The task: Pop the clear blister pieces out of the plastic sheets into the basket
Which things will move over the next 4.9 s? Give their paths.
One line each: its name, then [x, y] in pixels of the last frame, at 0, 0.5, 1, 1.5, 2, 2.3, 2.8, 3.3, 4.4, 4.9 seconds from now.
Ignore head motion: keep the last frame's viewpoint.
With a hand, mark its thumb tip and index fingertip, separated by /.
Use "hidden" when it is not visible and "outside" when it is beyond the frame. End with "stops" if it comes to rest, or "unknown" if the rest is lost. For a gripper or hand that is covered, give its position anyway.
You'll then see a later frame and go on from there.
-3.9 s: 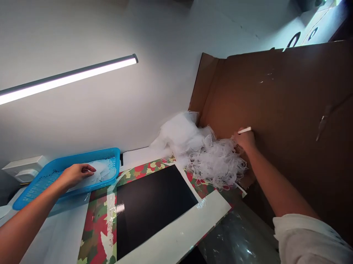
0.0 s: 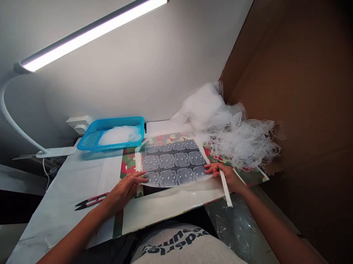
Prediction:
white pick tool: [225, 187] [239, 209] [215, 151] [210, 154] [210, 156] [210, 158] [226, 148] [209, 138] [197, 153] [192, 153]
clear plastic blister sheet: [172, 164] [174, 180] stops
clear blister piece: hidden [192, 149] [192, 149] [192, 149] [192, 149] [191, 149] [197, 142] [193, 157] hidden hidden
right hand: [213, 173]/[216, 177] [219, 201]/[218, 200] [198, 151]/[198, 152] [196, 157]/[198, 158] [196, 158]/[200, 160] [198, 151]/[196, 152] [205, 146]/[207, 150] [196, 145]/[200, 148] [185, 156]/[187, 159] [181, 156]/[184, 159]

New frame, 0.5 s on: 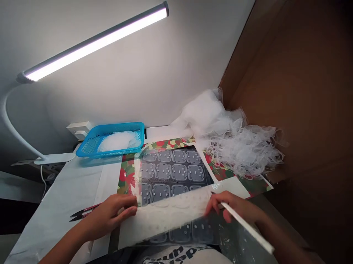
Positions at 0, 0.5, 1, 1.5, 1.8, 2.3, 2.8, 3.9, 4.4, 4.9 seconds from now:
white pick tool: [243, 223] [216, 158] [210, 161] [210, 163] [210, 165] [227, 156] [210, 145] [197, 160] [193, 160] [196, 162]
clear blister piece: [193, 156] [193, 156] [193, 156] [193, 156] [191, 156] [197, 149] [194, 164] hidden hidden hidden
right hand: [221, 214]/[220, 212] [198, 158]/[198, 159] [196, 164]/[199, 165] [197, 165]/[200, 167] [199, 157]/[196, 159] [206, 153]/[208, 157] [196, 152]/[200, 155] [185, 163]/[188, 166] [181, 163]/[184, 167] [182, 164]/[185, 168]

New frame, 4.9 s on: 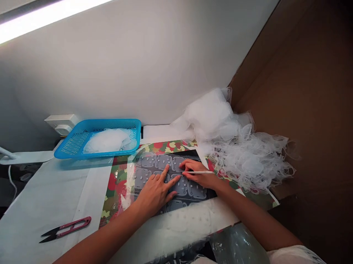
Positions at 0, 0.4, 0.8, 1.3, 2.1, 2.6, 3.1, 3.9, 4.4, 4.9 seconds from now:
white pick tool: [199, 172] [203, 165] [214, 167] [201, 149] [208, 156] [207, 158] [206, 157] [180, 166] [177, 181] [202, 161]
clear blister piece: hidden hidden [164, 172] [160, 177] [151, 186] [153, 195] [113, 148] hidden hidden hidden
clear blister piece: [178, 164] [184, 157] [184, 161] [179, 168] [169, 168] [173, 170] [124, 129] hidden hidden hidden
clear blister piece: [163, 162] [163, 162] [163, 162] [163, 162] [163, 162] [163, 162] [163, 162] [163, 162] [163, 162] [173, 156]
left hand: [176, 192]/[180, 177] [175, 192]/[180, 178] [178, 153]/[181, 169] [181, 165]/[182, 165] [166, 162]/[170, 162] [174, 174]/[176, 173] [126, 132]/[125, 129] [161, 188]/[164, 173] [160, 189]/[165, 175] [159, 155]/[168, 165]
right hand: [183, 174]/[186, 178] [191, 157]/[187, 157] [192, 165]/[195, 169] [185, 156]/[192, 159] [189, 157]/[192, 162] [187, 159]/[191, 163] [185, 157]/[188, 162] [165, 171]/[170, 173] [168, 167]/[166, 169] [180, 159]/[182, 163]

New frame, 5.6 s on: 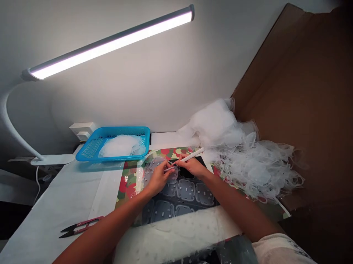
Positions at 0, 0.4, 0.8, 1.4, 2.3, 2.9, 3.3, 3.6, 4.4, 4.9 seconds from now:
white pick tool: [190, 156] [195, 153] [171, 169] [168, 170] [194, 160] [179, 161] [187, 154] [188, 165] [191, 163] [214, 163]
clear blister piece: [172, 175] [161, 168] hidden hidden hidden hidden hidden [138, 208] [139, 209] hidden
clear blister piece: [155, 166] [155, 166] [155, 166] [155, 166] [171, 157] [161, 181] [159, 179] [161, 178] [166, 173] [140, 151]
left hand: [175, 169]/[170, 171] [159, 168]/[161, 167] [153, 184]/[155, 175] [152, 185]/[155, 176] [151, 162]/[158, 170] [161, 175]/[158, 176] [157, 173]/[152, 175] [157, 172]/[153, 172] [154, 167]/[165, 175] [147, 159]/[150, 151]
right hand: [175, 161]/[182, 164] [181, 155]/[185, 159] [157, 172]/[162, 175] [155, 172]/[160, 174] [175, 159]/[178, 164] [162, 168]/[169, 170] [173, 156]/[179, 160] [169, 169]/[174, 173] [176, 164]/[180, 168] [195, 165]/[198, 168]

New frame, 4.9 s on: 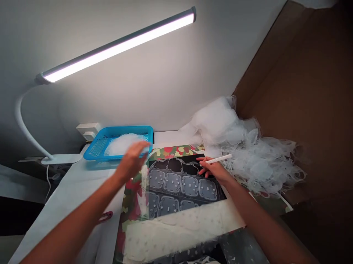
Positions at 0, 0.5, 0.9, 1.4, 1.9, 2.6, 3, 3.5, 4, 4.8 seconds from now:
white pick tool: [217, 159] [225, 154] [228, 184] [229, 188] [247, 166] [224, 163] [220, 163] [236, 170] [233, 178] [244, 183]
clear plastic blister sheet: [178, 204] [179, 201] [181, 197] stops
clear blister piece: [208, 189] [208, 189] [208, 189] [208, 189] [222, 157] [212, 182] [210, 177] [214, 173] [211, 178] [215, 176]
left hand: [152, 155]/[155, 148] [170, 175]/[174, 163] [199, 206]/[205, 189] unknown
right hand: [198, 161]/[201, 164] [208, 153]/[210, 157] [209, 186]/[212, 189] [209, 187]/[212, 191] [228, 160]/[230, 166] [208, 168]/[212, 173] [208, 164]/[212, 168] [218, 172]/[222, 177] [214, 171]/[215, 175] [219, 176]/[221, 183]

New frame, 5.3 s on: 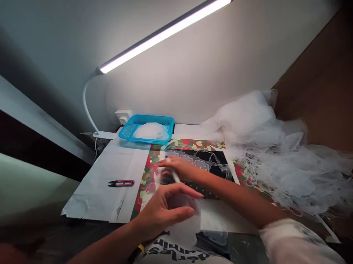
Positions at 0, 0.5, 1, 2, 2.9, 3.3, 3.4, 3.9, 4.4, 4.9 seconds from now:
white pick tool: [175, 176] [145, 166] [239, 196] [247, 209] [246, 212] [252, 211] [253, 212] [251, 212] [254, 214] [218, 180]
red thread snips: [121, 183] [137, 162] [218, 165] [215, 174] [216, 176] [217, 176] [217, 177] [217, 178] [219, 179] [206, 161]
clear blister piece: [185, 216] [168, 182] [196, 171] [198, 165] [199, 166] [199, 167] [199, 167] [199, 168] [200, 169] [188, 168]
left hand: [195, 207]/[196, 197] [176, 177]/[170, 175] [205, 163]/[197, 164] [212, 169]/[206, 169] [214, 172]/[207, 171] [215, 173]/[208, 173] [214, 174]/[208, 173] [215, 176]/[208, 174] [213, 177]/[208, 176] [197, 158]/[196, 158]
right hand: [170, 171]/[167, 164] [159, 168]/[154, 160] [217, 166]/[211, 156] [221, 175]/[213, 166] [222, 178]/[215, 167] [224, 178]/[216, 167] [224, 179]/[215, 168] [224, 179]/[215, 169] [225, 181]/[216, 171] [202, 163]/[199, 156]

